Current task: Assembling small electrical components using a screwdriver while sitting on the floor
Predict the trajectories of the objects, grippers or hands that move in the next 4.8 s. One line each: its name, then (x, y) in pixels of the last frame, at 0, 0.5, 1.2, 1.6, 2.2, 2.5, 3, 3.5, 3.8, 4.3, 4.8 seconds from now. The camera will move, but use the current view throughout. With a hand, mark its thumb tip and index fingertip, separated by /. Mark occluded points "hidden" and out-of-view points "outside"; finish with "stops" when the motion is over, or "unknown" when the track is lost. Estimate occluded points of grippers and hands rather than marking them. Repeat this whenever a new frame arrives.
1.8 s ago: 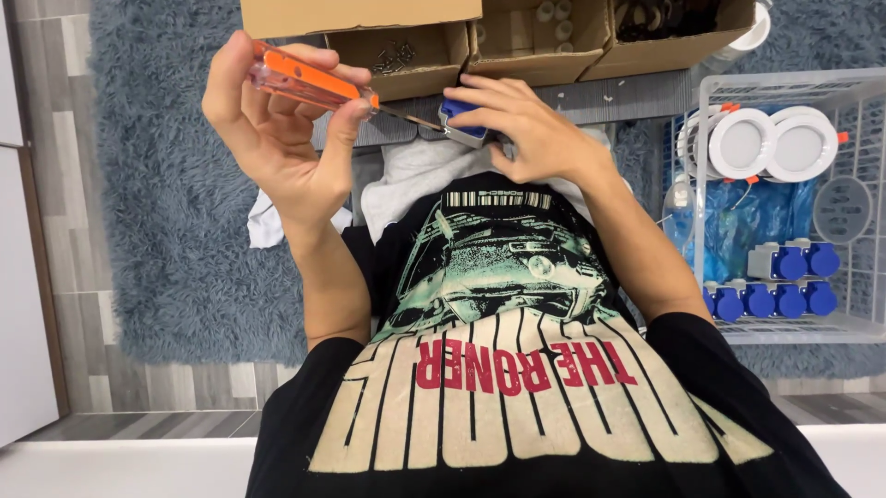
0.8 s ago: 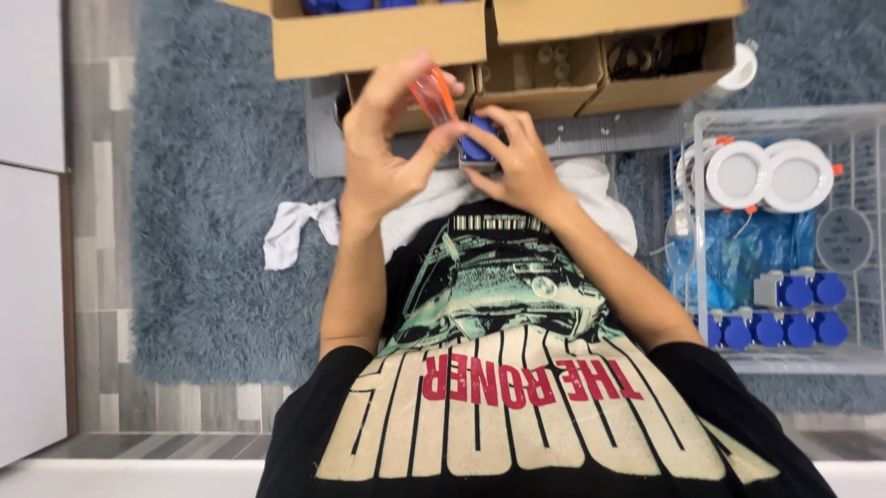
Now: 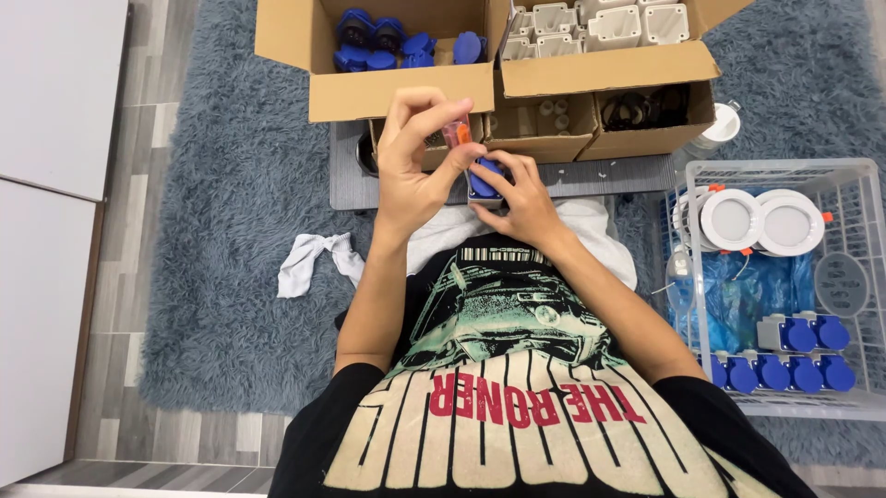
left hand: (486, 149)/(470, 105) (458, 140)/(475, 99) (485, 152)/(474, 109) (453, 141)/(475, 104) (473, 148)/(478, 102) (476, 144)/(479, 103) (476, 145)/(479, 103) (481, 149)/(481, 102) (492, 165)/(484, 112) (484, 155)/(481, 109) (469, 147)/(479, 108)

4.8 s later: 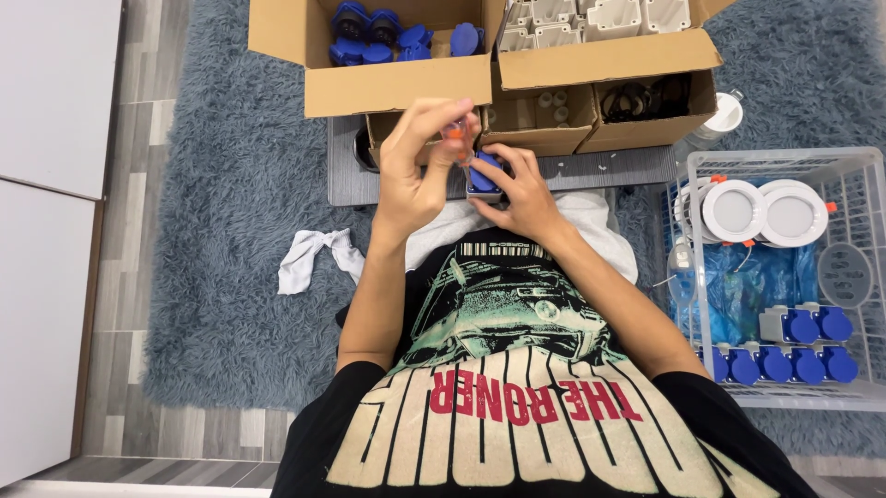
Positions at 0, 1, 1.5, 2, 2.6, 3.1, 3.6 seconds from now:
left hand: (465, 140)/(474, 100) (461, 150)/(472, 104) (476, 151)/(466, 112) (453, 136)/(456, 96) (443, 133)/(458, 100) (463, 146)/(464, 105) (471, 155)/(461, 103)

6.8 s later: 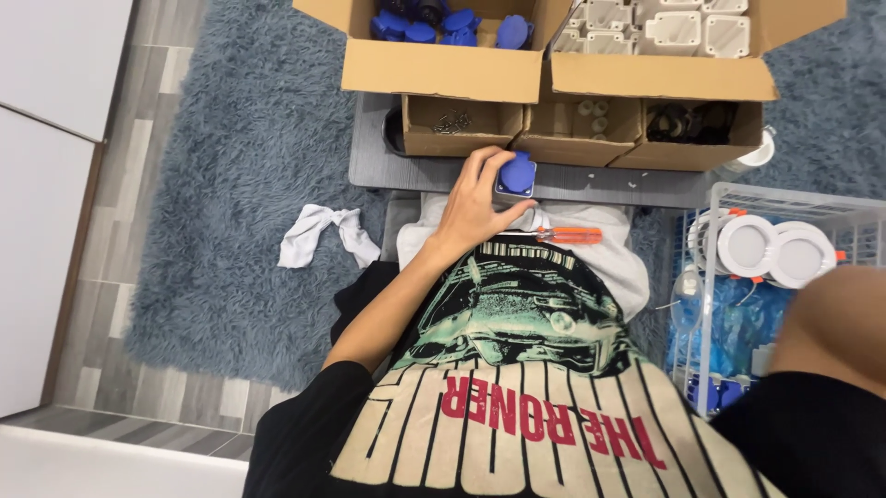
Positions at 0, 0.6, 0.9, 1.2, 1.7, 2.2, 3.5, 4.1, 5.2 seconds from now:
assembled white socket with blue cap: (515, 178) (514, 178) (521, 183) (535, 202) (546, 204) (528, 219) stops
left hand: (533, 201)/(514, 154) (528, 205)/(507, 157) (529, 209)/(515, 164) (536, 221)/(539, 182) (531, 234)/(522, 175) (521, 219)/(531, 194) (514, 210)/(527, 189) (532, 243)/(531, 193) (518, 213)/(523, 192)

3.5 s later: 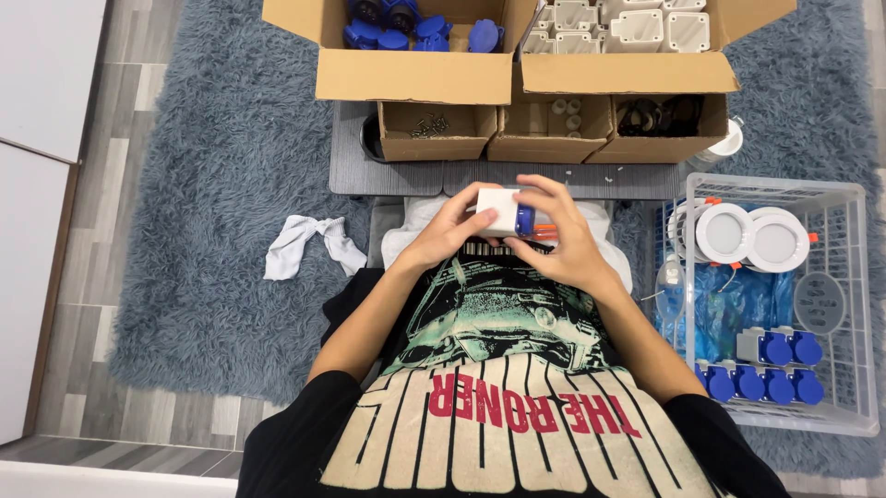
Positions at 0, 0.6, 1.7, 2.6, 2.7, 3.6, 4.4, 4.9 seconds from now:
assembled white socket with blue cap: (504, 214) (511, 214) (507, 219) (505, 215) (505, 209) (505, 220) (519, 217) (610, 223)
left hand: (493, 212)/(504, 191) (512, 244)/(508, 194) (497, 215)/(500, 194) (495, 217)/(501, 183) (501, 229)/(500, 182) (492, 211)/(505, 192) (516, 250)/(513, 194) (517, 259)/(519, 219)
right hand: (508, 239)/(513, 194) (524, 224)/(522, 190) (510, 240)/(518, 195) (509, 240)/(521, 192) (515, 231)/(528, 182) (511, 243)/(513, 207) (523, 228)/(526, 185) (590, 253)/(606, 216)

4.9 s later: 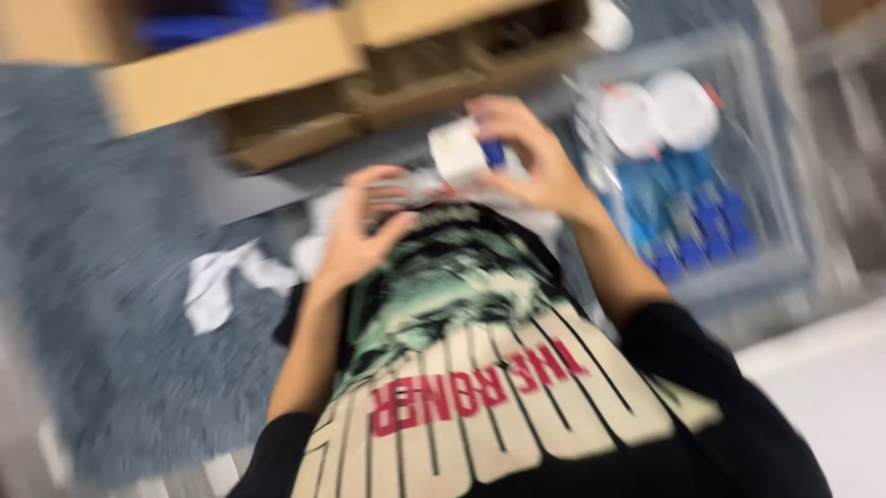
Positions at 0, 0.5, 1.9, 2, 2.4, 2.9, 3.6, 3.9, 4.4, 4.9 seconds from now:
assembled white socket with blue cap: (464, 149) (748, 117) (655, 190) stops
blue socket insert with lid: hidden hidden hidden hidden outside (235, 14) (268, 50) (289, 73) (392, 121) (403, 130)
left hand: (411, 215)/(394, 172) (392, 383)/(407, 377) unknown
right hand: (473, 181)/(473, 133) (744, 104)/(772, 101) (627, 124)/(656, 108) (606, 113)/(627, 91) (430, 191)/(421, 163) (363, 316)/(349, 296) (322, 350)/(309, 345) (326, 369)/(321, 371) (310, 376)/(304, 392) (327, 399)/(321, 404)

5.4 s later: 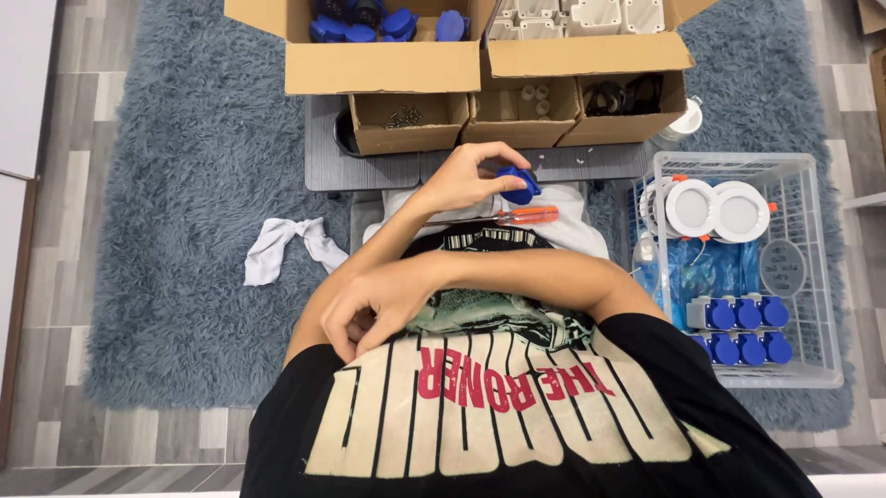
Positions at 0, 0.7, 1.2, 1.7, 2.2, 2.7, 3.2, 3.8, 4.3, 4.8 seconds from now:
blue socket insert with lid: (518, 184) (497, 170) (494, 167) (492, 169) (485, 173) (491, 173) stops
black rubber gasket: hidden hidden hidden hidden hidden hidden hidden (606, 100) (596, 112) (517, 157)
left hand: (525, 188)/(526, 167) (506, 179)/(506, 164) (498, 175)/(499, 164) (500, 184)/(499, 173) (496, 184)/(501, 177) (499, 193)/(503, 183) (502, 194)/(505, 186) (507, 199)/(501, 190) (510, 182)/(508, 156) (506, 178)/(513, 164)
right hand: (357, 366)/(354, 366) (425, 432)/(415, 391) (483, 401)/(470, 364) (480, 412)/(470, 376) (576, 150)/(575, 129) (597, 108)/(611, 121) (591, 113)/(620, 110) (617, 102)/(604, 84) (607, 125)/(604, 107) (534, 167)/(533, 126)

